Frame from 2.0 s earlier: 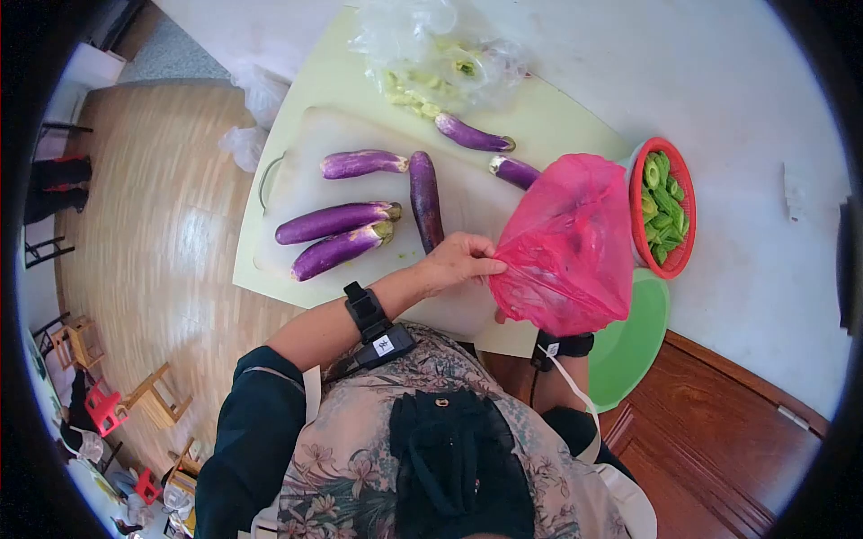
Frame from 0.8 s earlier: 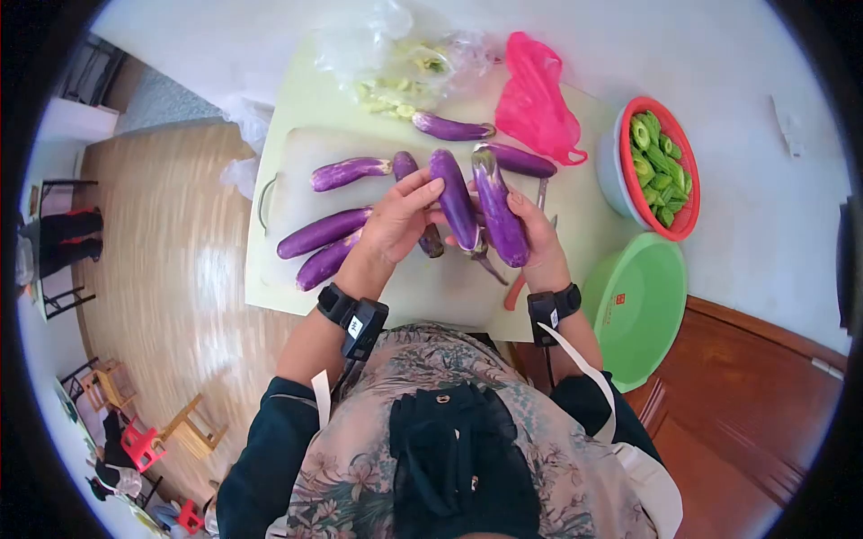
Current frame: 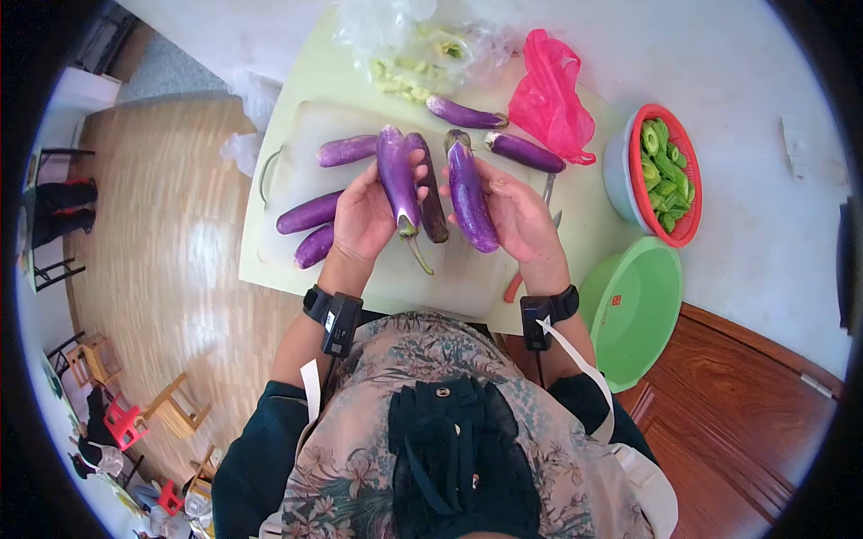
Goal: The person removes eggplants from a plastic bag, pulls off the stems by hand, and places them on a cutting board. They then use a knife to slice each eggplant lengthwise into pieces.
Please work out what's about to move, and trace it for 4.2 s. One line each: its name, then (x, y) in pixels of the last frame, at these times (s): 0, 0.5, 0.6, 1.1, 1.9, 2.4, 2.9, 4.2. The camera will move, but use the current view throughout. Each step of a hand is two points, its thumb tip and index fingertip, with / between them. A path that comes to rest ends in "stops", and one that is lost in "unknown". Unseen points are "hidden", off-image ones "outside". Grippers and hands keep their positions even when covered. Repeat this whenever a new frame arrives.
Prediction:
short plump purple eggplant: (396, 178) (391, 178) (391, 177) (394, 179) (460, 198) (457, 169) (457, 163) (428, 177)
small purple eggplant: (468, 193) (457, 192) (456, 192) (473, 188) (472, 204) (472, 214) stops
long thin eggplant stem: (419, 255) (413, 255) (411, 256) (417, 258) (491, 248) (502, 211) (508, 205) hidden
left hand: (372, 163)/(404, 145) (366, 162)/(403, 146) (365, 161)/(402, 145) (366, 160)/(403, 143) (460, 186)/(449, 167) (455, 159)/(434, 145) (451, 156)/(431, 138) (412, 185)/(403, 123)
right hand: (492, 179)/(458, 156) (476, 200)/(453, 156) (475, 204)/(454, 154) (476, 199)/(475, 163) (492, 233)/(486, 216) (504, 190)/(490, 182) (503, 178)/(490, 193) (450, 219)/(454, 188)

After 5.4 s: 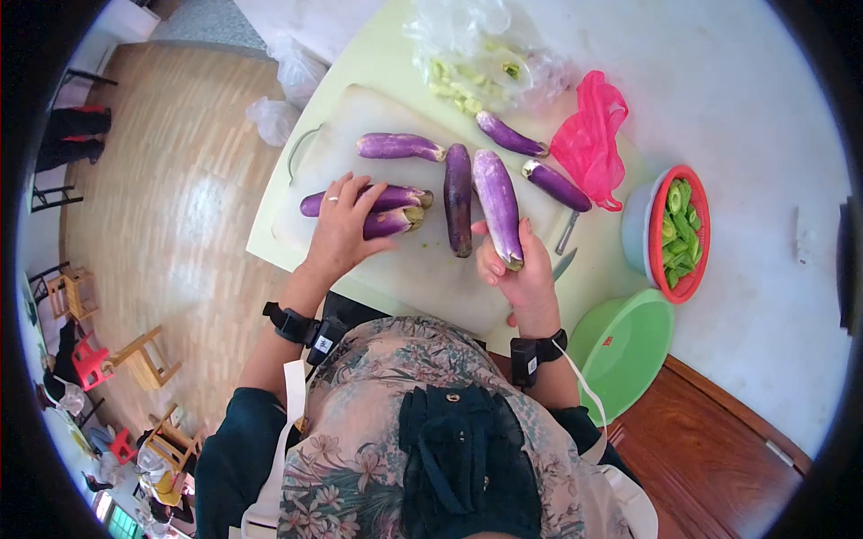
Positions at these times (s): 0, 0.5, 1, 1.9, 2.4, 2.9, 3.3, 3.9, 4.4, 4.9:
long purple eggplant: (378, 198) (403, 180) (408, 220) (461, 206) (460, 205) (558, 201) (633, 150) hidden hidden hidden
thick scarred purple eggplant: (380, 224) (381, 214) (353, 234) (371, 229) (388, 206) (417, 217) (419, 224) (413, 219) (403, 227) (425, 218)
short plump purple eggplant: (498, 208) (508, 224) (498, 227) (501, 221) (497, 218) (585, 216) (652, 159) hidden hidden hidden
left hand: (387, 230)/(384, 184) (365, 245)/(380, 177) (354, 239)/(434, 194) (376, 233)/(445, 168) (420, 213)/(422, 162) (411, 202)/(427, 186) (412, 191)/(455, 192) (408, 183)/(466, 186) (390, 183)/(448, 185) (419, 208)/(444, 177)
right hand: (529, 216)/(474, 225) (501, 251)/(481, 238) (480, 253)/(466, 207) (476, 250)/(483, 200) (466, 244)/(474, 191) (561, 233)/(566, 193) (627, 165)/(647, 152) (593, 175)/(608, 159) (486, 213)/(474, 198) (477, 229)/(470, 202)

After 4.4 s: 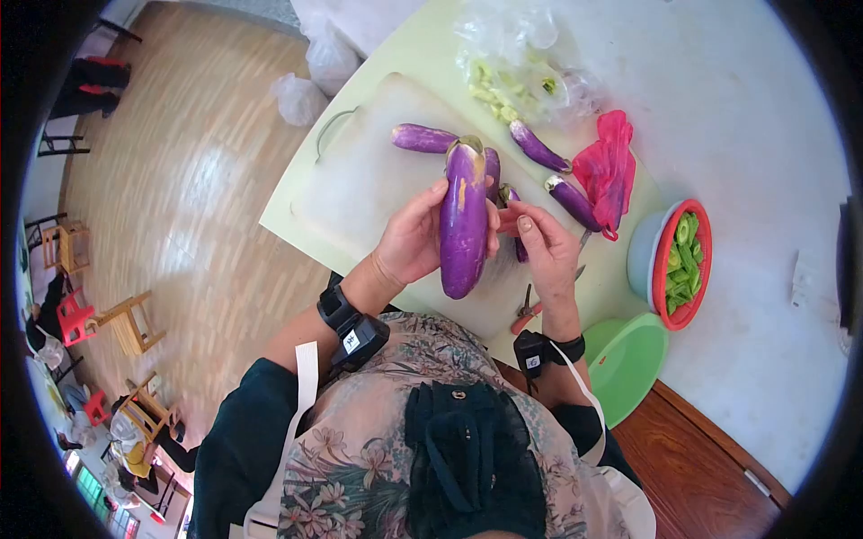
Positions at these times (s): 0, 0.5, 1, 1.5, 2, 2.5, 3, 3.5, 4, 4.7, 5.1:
thick scarred purple eggplant: (464, 218) (474, 213) (550, 214) (624, 177) hidden hidden hidden hidden hidden hidden hidden
slender curved purple eggplant: (537, 150) (537, 150) (537, 150) (537, 150) (535, 142) (503, 180) (432, 193) (420, 192) (426, 186) (445, 202) (460, 212)
eggplant stem cap: hidden hidden hidden hidden hidden (526, 239) (488, 224) (476, 215) (487, 206) (506, 207) (522, 211)
left hand: (438, 174)/(493, 186) (463, 204)/(487, 178) (464, 245)/(476, 232) (437, 212)/(442, 225) (431, 206)/(438, 212) (450, 192)/(459, 181) (393, 189)/(407, 162) (365, 183)/(385, 168) (354, 180)/(383, 189) (385, 196)/(403, 213) (404, 210)/(430, 212)
right hand: (521, 219)/(509, 203) (509, 233)/(502, 206) (541, 238)/(558, 212) (616, 193)/(635, 178) (539, 164)/(543, 137) (532, 186)/(506, 166) (463, 231)/(465, 199) (468, 230)/(469, 201) (491, 208)/(480, 199) (503, 209)/(502, 197) (526, 208)/(520, 201)

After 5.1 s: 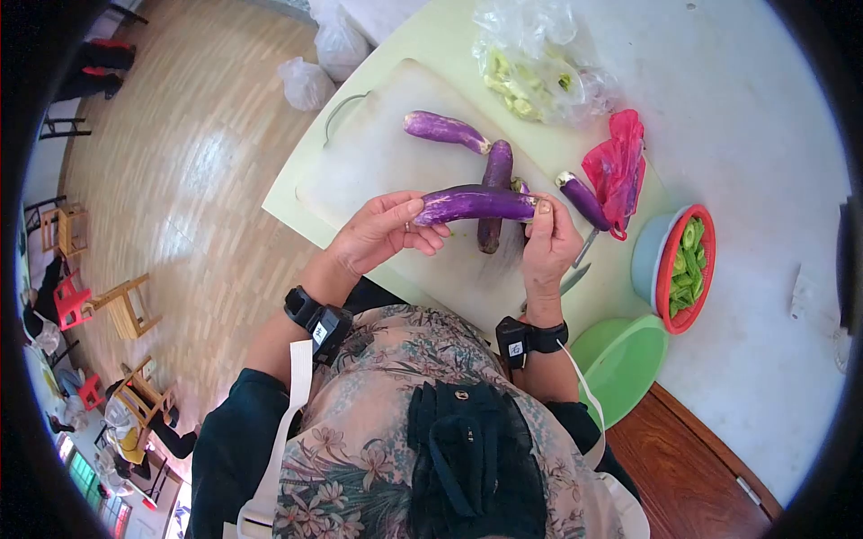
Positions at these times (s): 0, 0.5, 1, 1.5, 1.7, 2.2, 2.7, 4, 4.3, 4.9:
slender curved purple eggplant: (475, 203) (489, 203) (484, 202) (465, 225) (461, 247) (477, 259) (490, 267) (447, 199) stops
purple eggplant with a pale side: (584, 201) (584, 201) (584, 201) (584, 201) (584, 201) (584, 201) (584, 201) (580, 189) (617, 189) (563, 210)
eggplant stem cap: (535, 206) (547, 207) (535, 206) (510, 242) (501, 266) (508, 279) (514, 289) (539, 219) stops
left hand: (416, 198)/(442, 203) (429, 219)/(450, 205) (421, 223)/(439, 195) (411, 236)/(421, 202) (413, 253)/(426, 223) (432, 263)/(448, 231) (443, 262)/(466, 236) (398, 205)/(413, 189) (401, 194)/(415, 178) (485, 233)/(497, 198)
right hand: (541, 203)/(534, 196) (565, 189)/(544, 185) (539, 202)/(527, 186) (515, 232)/(505, 225) (506, 254)/(494, 248) (513, 267)/(499, 263) (514, 268)/(503, 265) (579, 208)/(589, 182) (627, 197)/(632, 172) (596, 221)/(589, 166)

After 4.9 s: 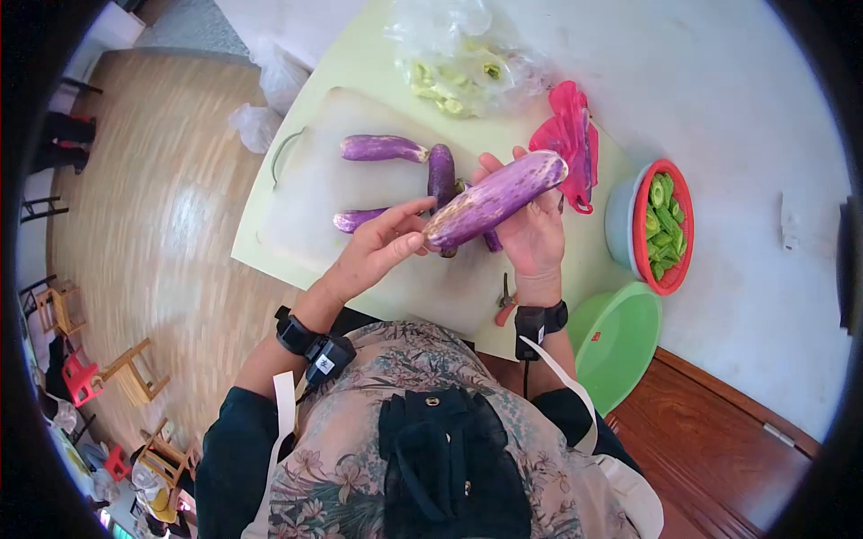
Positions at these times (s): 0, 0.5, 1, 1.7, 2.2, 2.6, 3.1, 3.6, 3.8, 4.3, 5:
purple eggplant with a pale side: (495, 199) (391, 191) (367, 193) (363, 178) stops
small purple eggplant: (489, 236) (479, 210) (489, 209) (442, 228) (418, 230) (424, 248) (425, 266) (418, 273) (417, 274) (407, 282) (406, 287)
eggplant stem cap: (462, 187) (461, 187) (472, 181) (436, 175) (431, 184) (445, 201) (454, 221) (457, 236) (460, 238) (447, 253) (449, 259)
left hand: (424, 240)/(433, 203) (353, 227)/(353, 203) (337, 216)/(338, 183) (427, 221)/(436, 220) (417, 216)/(424, 212) (430, 234)/(432, 232) (437, 249)/(436, 246) (428, 252)/(433, 253) (429, 251)/(434, 256) (428, 263)/(426, 266) (429, 267)/(422, 275)
right hand: (531, 202)/(517, 149) (489, 220)/(500, 190) (486, 228)/(499, 206) (457, 232)/(434, 225) (440, 237)/(431, 232) (455, 215)/(450, 192) (461, 230)/(448, 212) (466, 238)/(448, 223) (476, 246)/(452, 230) (450, 252)/(441, 245) (450, 246)/(439, 250)

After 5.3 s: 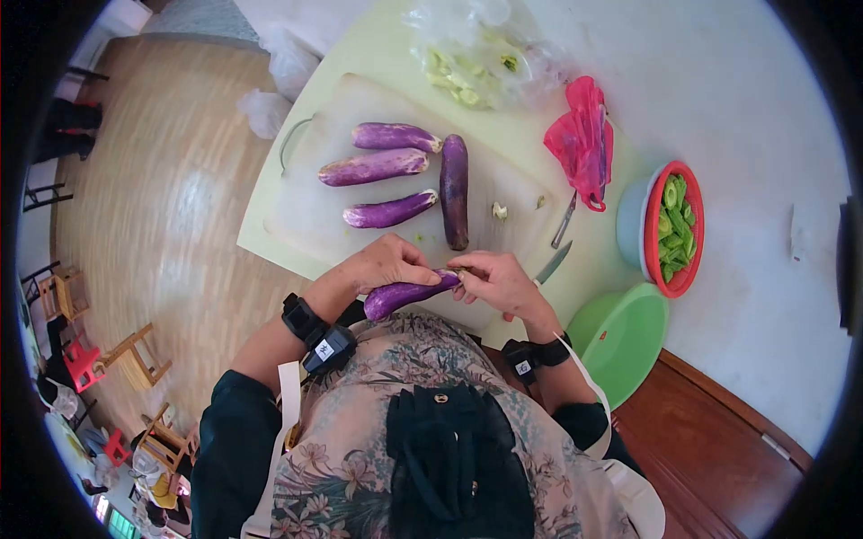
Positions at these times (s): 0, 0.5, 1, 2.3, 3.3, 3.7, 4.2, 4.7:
small purple eggplant: (409, 291) (423, 283) (374, 265) (324, 238) (408, 257) (413, 259) (395, 265) (390, 240)
eggplant stem cap: (499, 210) (499, 210) (499, 214) (541, 152) hidden hidden hidden hidden
eggplant stem cap: (457, 275) (478, 268) (499, 213) (542, 155) hidden hidden hidden hidden
left hand: (433, 281)/(424, 280) (443, 283)/(436, 272) (381, 264)/(383, 246) (328, 235)/(331, 222) (408, 273)/(403, 255) (409, 275)/(407, 255) (391, 278)/(387, 261) (385, 254)/(391, 233)
right hand: (460, 272)/(449, 268) (477, 261)/(462, 260) (496, 218)/(503, 207) (524, 157)/(532, 151) (512, 281)/(522, 271) (607, 170)/(622, 153) (541, 264)/(551, 266) (537, 277)/(548, 278)

